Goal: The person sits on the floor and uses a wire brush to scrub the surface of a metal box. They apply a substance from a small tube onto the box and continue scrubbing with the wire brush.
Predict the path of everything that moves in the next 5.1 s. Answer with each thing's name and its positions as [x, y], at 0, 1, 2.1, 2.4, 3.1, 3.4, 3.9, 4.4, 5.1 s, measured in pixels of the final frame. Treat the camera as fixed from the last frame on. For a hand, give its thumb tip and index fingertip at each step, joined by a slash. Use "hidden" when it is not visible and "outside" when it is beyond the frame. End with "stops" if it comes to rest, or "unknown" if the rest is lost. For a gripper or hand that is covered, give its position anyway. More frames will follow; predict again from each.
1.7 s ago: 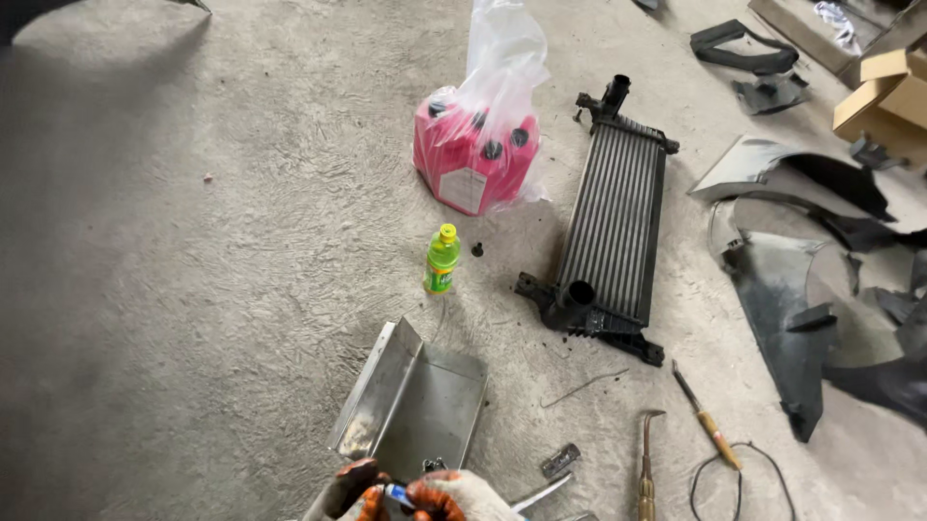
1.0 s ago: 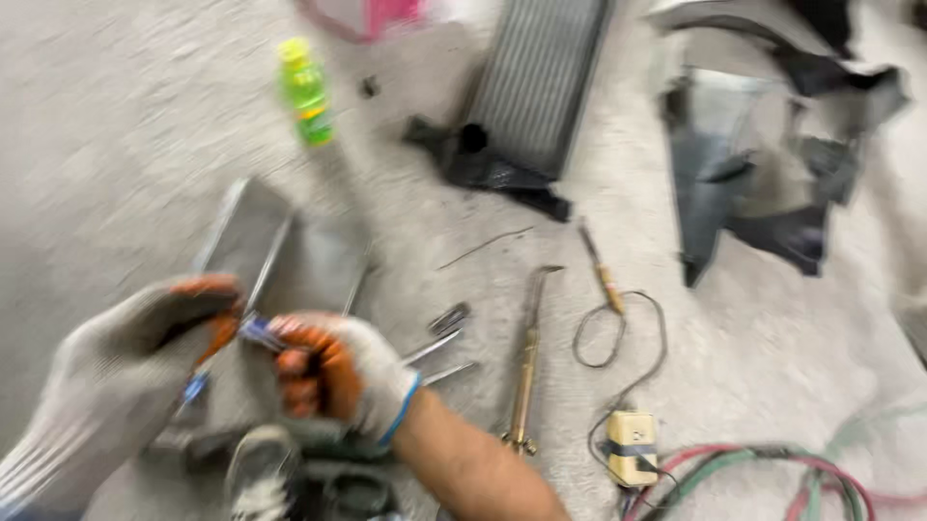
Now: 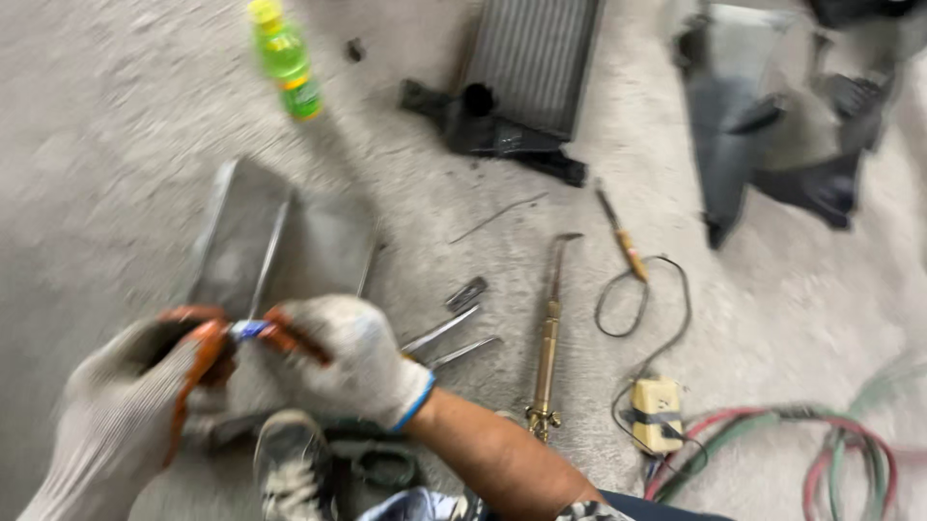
folded sheet metal box: [287, 249] [248, 240] [246, 246] [257, 248] [254, 251] [255, 252] [251, 251] [262, 251] [261, 247]
yellow-handled screwdriver tool: hidden [363, 326] [399, 250] [397, 292] [383, 295] [378, 298] [367, 304] [362, 343] [396, 316]
small blue and silver tube: [251, 330] [262, 377] hidden hidden hidden hidden hidden hidden hidden
left hand: [208, 330]/[214, 319] [232, 287]/[222, 291] [253, 285]/[253, 292] [264, 290]/[264, 296] stops
right hand: [268, 332]/[278, 310] [355, 347]/[370, 310] [382, 242]/[386, 245] [368, 287]/[381, 283] [356, 293]/[367, 288] [349, 296]/[358, 295] [342, 299]/[349, 295] [366, 348]/[351, 336] [374, 325]/[385, 301]

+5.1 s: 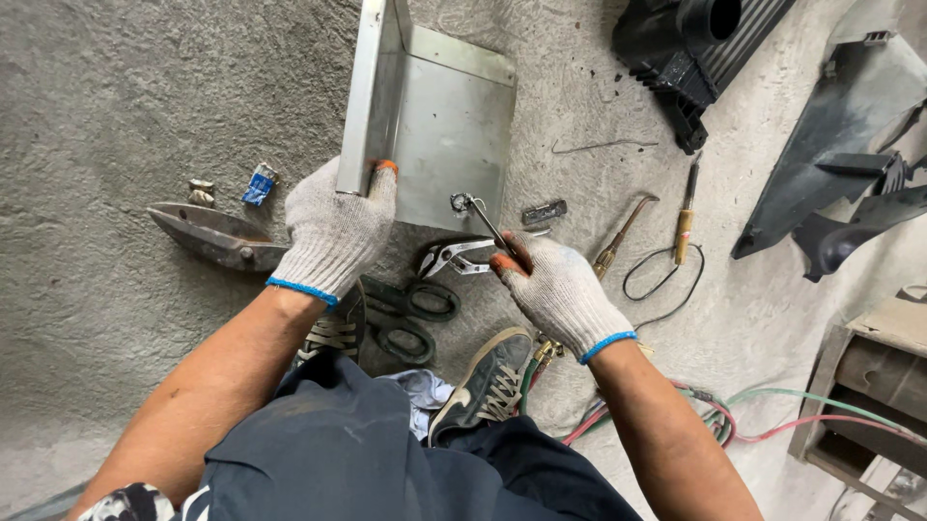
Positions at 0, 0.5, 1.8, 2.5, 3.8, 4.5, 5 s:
yellow-handled screwdriver tool: [514, 256] [502, 256] [498, 266] [492, 263] [509, 248] [489, 268] [513, 263]
left hand: [392, 168]/[379, 170] [388, 165]/[374, 175] [386, 156]/[375, 165] [389, 162]/[375, 175] [388, 166]/[377, 179] [389, 162]/[375, 173] [386, 169]/[368, 189]
right hand: [492, 258]/[501, 232] [489, 264]/[502, 250] [489, 252]/[494, 256] [484, 253]/[491, 253] [491, 253]/[508, 265] [497, 254]/[484, 268] [503, 260]/[501, 258]

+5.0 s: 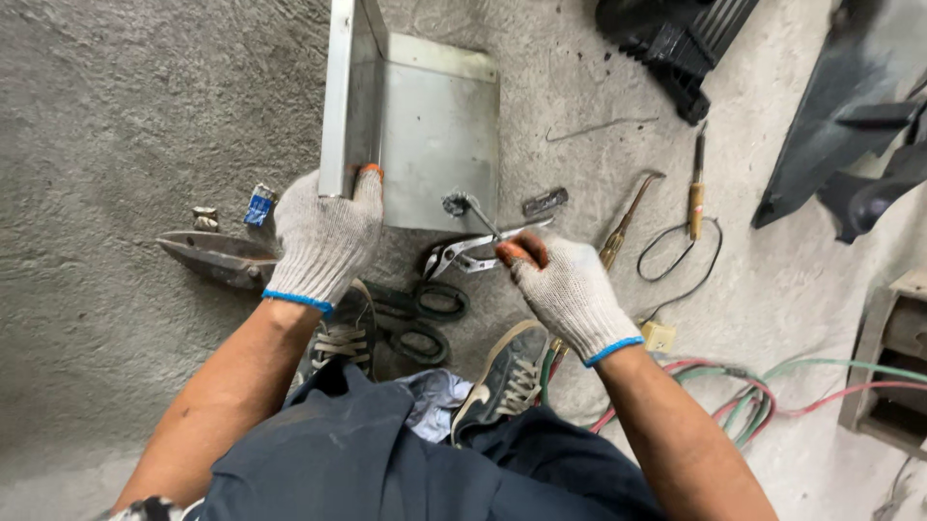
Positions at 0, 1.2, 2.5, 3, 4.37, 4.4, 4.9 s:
yellow-handled screwdriver tool: [511, 252] [501, 250] [510, 239] [474, 277] [510, 245] [506, 247] [509, 234]
right hand: [500, 249]/[500, 248] [489, 254]/[506, 254] [494, 226]/[502, 225] [481, 252]/[464, 267] [492, 249]/[509, 241] [492, 249]/[508, 241] [492, 250]/[514, 253]

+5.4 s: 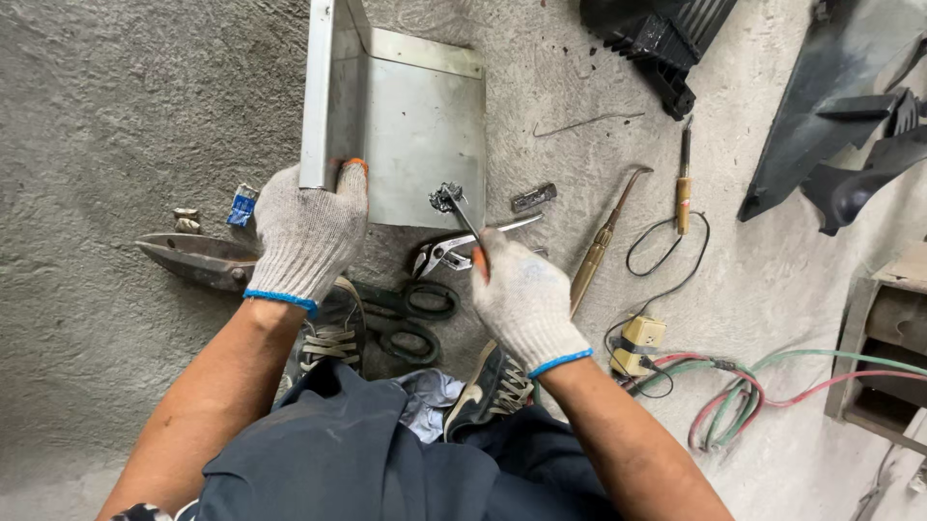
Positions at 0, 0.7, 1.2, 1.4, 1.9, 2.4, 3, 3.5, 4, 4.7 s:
yellow-handled screwdriver tool: [482, 250] [494, 250] [484, 252] [491, 253] [481, 261] [471, 254] [487, 243] [496, 259] [486, 270] [501, 247]
right hand: [474, 255]/[484, 241] [480, 258]/[491, 234] [476, 264]/[486, 242] [481, 262]/[495, 242] [466, 262]/[476, 253] [458, 253]/[468, 249] [475, 250]/[481, 248] [498, 236]/[479, 258] [480, 242]/[468, 265] [485, 245]/[497, 236]

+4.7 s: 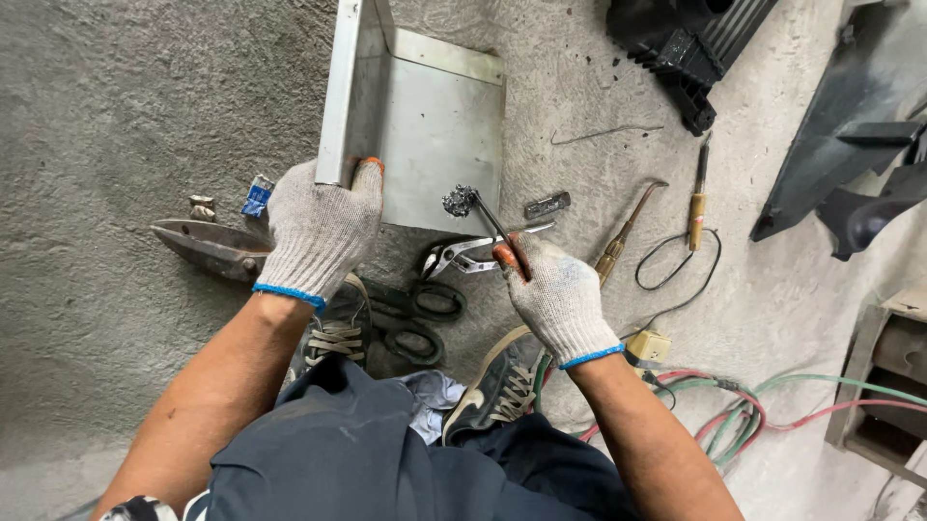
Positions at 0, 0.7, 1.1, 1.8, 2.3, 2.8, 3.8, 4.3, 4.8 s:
yellow-handled screwdriver tool: [514, 253] [498, 269] [499, 263] [502, 269] [514, 263] [542, 224] [491, 228] [501, 221] [513, 220]
right hand: [499, 250]/[510, 242] [479, 269]/[496, 263] [490, 276]/[501, 242] [492, 280]/[511, 272] [521, 262]/[522, 260] [556, 238]/[576, 201] [454, 221]/[463, 207] [472, 207]/[476, 198] [473, 208]/[475, 201]

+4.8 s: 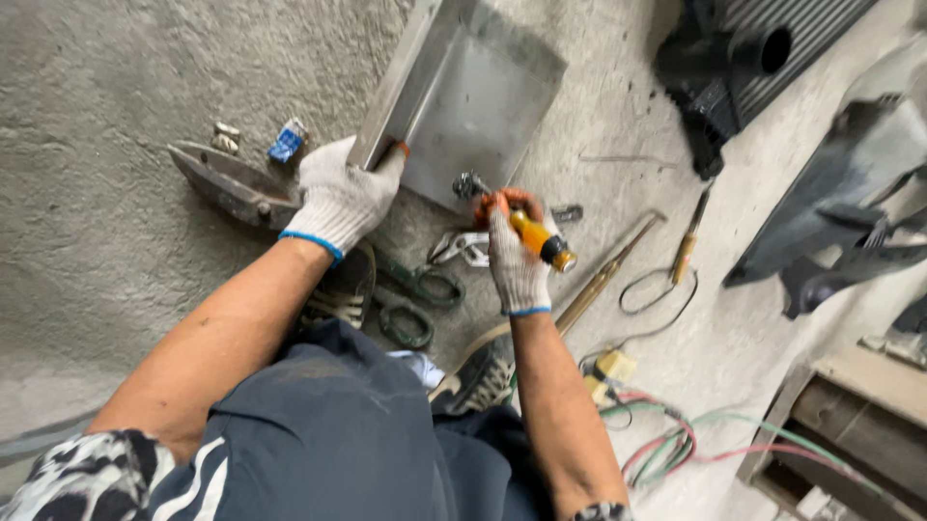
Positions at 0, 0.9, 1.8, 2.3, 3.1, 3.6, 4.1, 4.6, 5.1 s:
yellow-handled screwdriver tool: [523, 226] [528, 230] [521, 217] [531, 213] [541, 211] [541, 205] [541, 207] [544, 204] [534, 198]
right hand: [488, 205]/[492, 199] [495, 194]/[498, 189] [487, 201]/[490, 196] [494, 190]/[496, 188] [501, 186]/[505, 185] [497, 190]/[501, 185] [494, 197]/[498, 189] [498, 202]/[499, 194] [491, 190]/[495, 185]

